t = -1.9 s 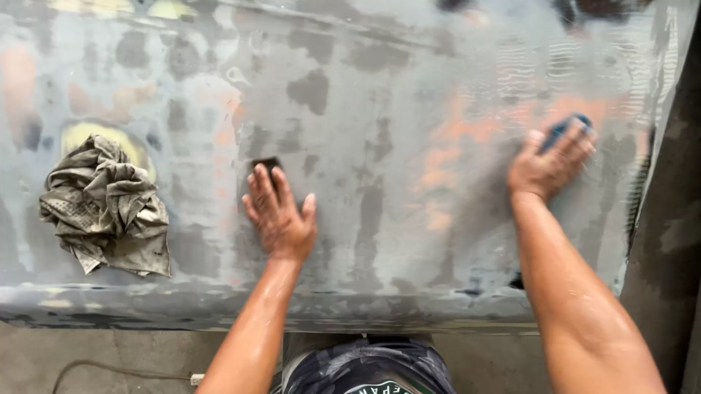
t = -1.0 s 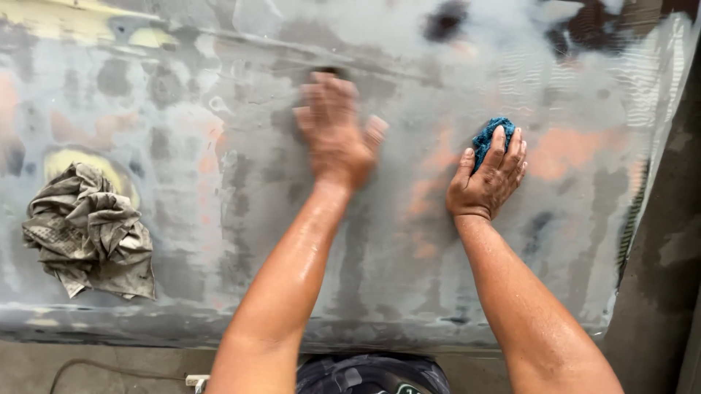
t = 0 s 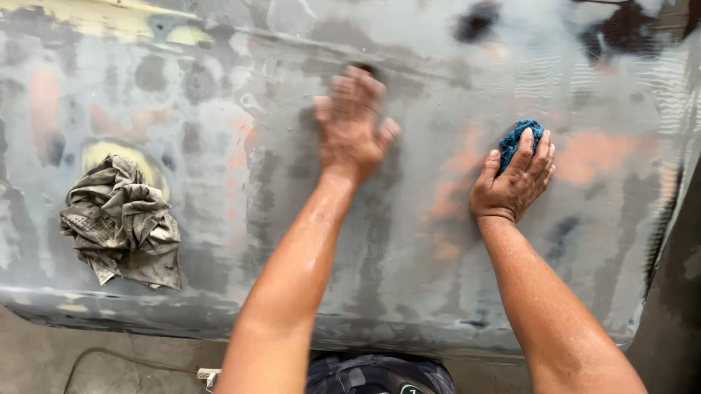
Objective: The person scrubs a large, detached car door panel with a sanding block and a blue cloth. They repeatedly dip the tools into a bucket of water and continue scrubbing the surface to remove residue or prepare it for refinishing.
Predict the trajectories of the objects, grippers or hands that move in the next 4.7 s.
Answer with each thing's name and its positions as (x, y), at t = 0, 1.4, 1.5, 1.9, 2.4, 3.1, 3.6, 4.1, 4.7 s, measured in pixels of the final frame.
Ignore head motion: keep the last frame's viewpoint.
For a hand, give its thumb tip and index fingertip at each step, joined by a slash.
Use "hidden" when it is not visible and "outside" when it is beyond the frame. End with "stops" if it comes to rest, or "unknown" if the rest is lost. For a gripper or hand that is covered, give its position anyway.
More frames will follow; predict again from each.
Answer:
dark sanding block: (358, 81) (410, 115) (443, 155) (473, 125) (392, 164) (383, 188) (425, 218) (435, 160) (425, 176)
blue cloth: (519, 143) (488, 141) (488, 142) (505, 140) stops
left hand: (396, 124)/(371, 79) (437, 170)/(420, 118) (436, 196)/(441, 143) (467, 168)/(467, 113) (399, 213)/(398, 164) (406, 236)/(390, 187) (419, 248)/(412, 191) (435, 217)/(443, 171) (428, 202)/(401, 156)
right hand: (494, 153)/(530, 129) (472, 156)/(492, 127) (472, 158)/(491, 129) (489, 154)/(515, 128) stops

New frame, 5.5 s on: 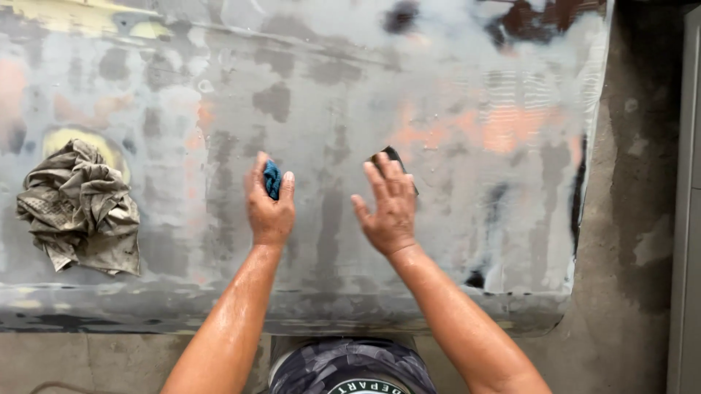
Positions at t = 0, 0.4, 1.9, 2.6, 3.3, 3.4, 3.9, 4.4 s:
dark sanding block: (391, 171) (375, 181) (459, 91) (319, 136) (442, 93) (472, 85) (480, 93) (489, 100)
blue cloth: (272, 180) (278, 135) (284, 114) stops
left hand: (294, 176)/(267, 153) (296, 143)/(268, 108) (295, 125)/(280, 90) stops
right hand: (355, 198)/(369, 163) (386, 200)/(368, 177) (420, 113)/(454, 84) (327, 169)/(319, 134) (429, 119)/(436, 89) (444, 109)/(460, 81) (461, 113)/(478, 90) (469, 118)/(490, 96)

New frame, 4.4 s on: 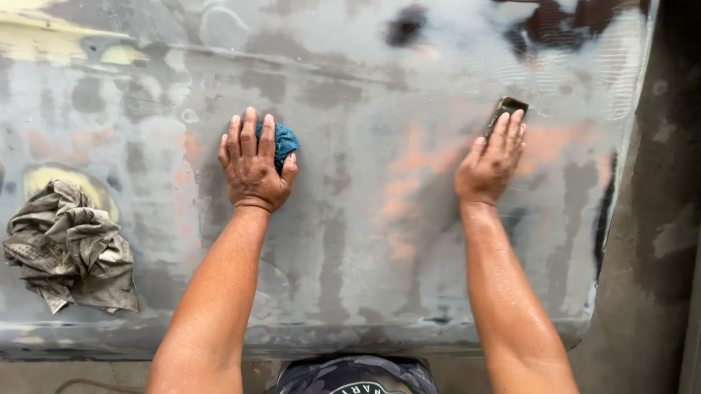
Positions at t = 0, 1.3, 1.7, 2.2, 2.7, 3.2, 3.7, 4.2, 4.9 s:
dark sanding block: (506, 118) (315, 224) (366, 134) (313, 149) (328, 208) (364, 196) (424, 208) (484, 239) (330, 274)
blue cloth: (276, 142) (275, 143) (274, 143) (271, 142) (274, 143) (273, 141) (292, 154) (237, 274) (271, 302)
left hand: (290, 155)/(268, 117) (289, 155)/(266, 117) (288, 154)/(267, 117) (287, 155)/(265, 116) (285, 156)/(267, 119) (286, 155)/(266, 117) (305, 166)/(278, 136) (261, 282)/(231, 261) (279, 318)/(263, 284)
right hand: (483, 138)/(508, 113) (335, 244)/(310, 227) (354, 177)/(360, 141) (316, 195)/(313, 149) (337, 241)/(323, 220) (373, 231)/(353, 207) (428, 240)/(416, 216) (476, 260)/(481, 235) (331, 298)/(324, 273)

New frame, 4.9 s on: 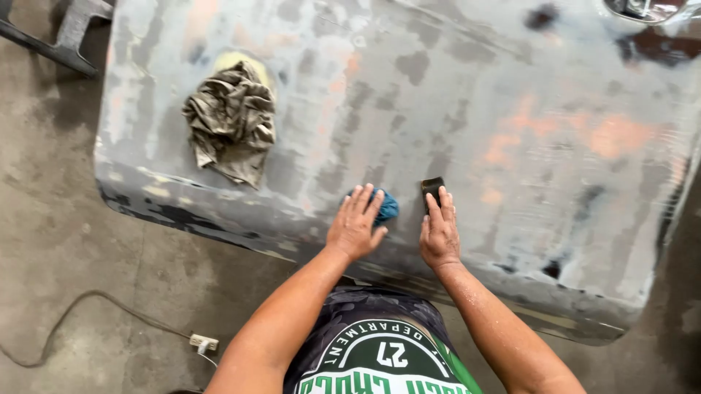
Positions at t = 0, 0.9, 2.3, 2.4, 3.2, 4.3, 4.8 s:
dark sanding block: (434, 196) (311, 149) (251, 144) (278, 150) (306, 127) (253, 67) (304, 75)
blue cloth: (378, 207) (289, 159) (227, 153) (254, 149) (277, 132) (141, 26) (368, 45)
crumpled grey-beige rag: (231, 123) (238, 170) (136, 112) (145, 111) outside stops
left hand: (380, 224)/(377, 189) (242, 205)/(246, 186) (137, 144)/(138, 123) (144, 141)/(146, 119) (276, 41)/(283, 1) (163, 40)/(139, 12) (367, 68)/(380, 42)
right hand: (427, 218)/(430, 194) (285, 173)/(294, 145) (225, 173)/(229, 146) (246, 169)/(254, 143) (272, 147)/(281, 123) (257, 92)/(247, 72) (337, 96)/(354, 81)

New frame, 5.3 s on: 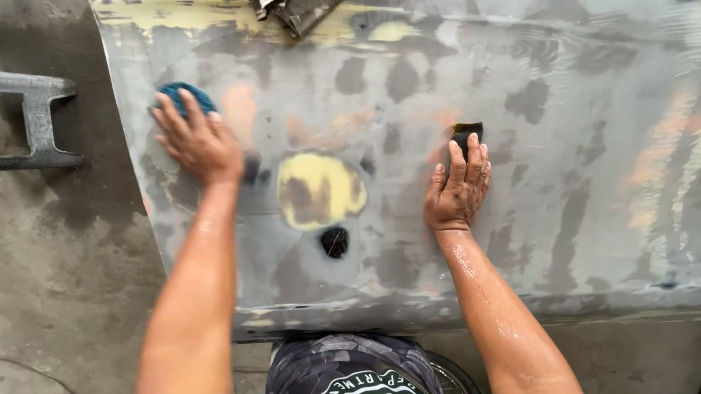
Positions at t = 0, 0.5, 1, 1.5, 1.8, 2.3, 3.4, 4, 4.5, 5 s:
dark sanding block: (466, 143) (468, 144) (465, 140) (464, 143) (452, 147) (452, 147) (451, 152) (305, 165) (308, 123) (324, 104)
blue cloth: (185, 104) (307, 136) (385, 187) (181, 189) (377, 179) (404, 71) (244, 136) stops
left hand: (211, 113)/(182, 89) (318, 165)/(315, 128) (382, 222)/(400, 191) (216, 193)/(182, 175) (380, 214)/(393, 184) (425, 100)/(427, 63) (272, 155)/(252, 121) stops
right hand: (440, 167)/(454, 142) (445, 167)/(454, 142) (444, 167)/(454, 141) (442, 165)/(453, 138) (430, 169)/(443, 146) (423, 172)/(442, 147) (421, 174)/(439, 148) (307, 212)/(301, 169) (329, 156)/(306, 129) (334, 138)/(324, 106)

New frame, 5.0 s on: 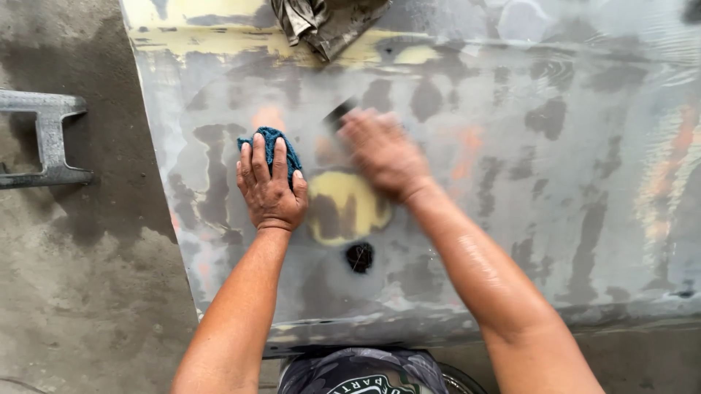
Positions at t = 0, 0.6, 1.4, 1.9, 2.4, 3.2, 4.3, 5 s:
dark sanding block: (348, 123) (453, 80) (492, 115) (460, 110) (440, 127) (501, 107) (333, 154) (462, 86)
right hand: (358, 155)/(348, 125) (431, 113)/(434, 81) (478, 141)/(489, 112) (449, 138)/(453, 110) (426, 164)/(432, 131) (443, 144)/(470, 110) (346, 197)/(331, 157) (452, 110)/(455, 85)

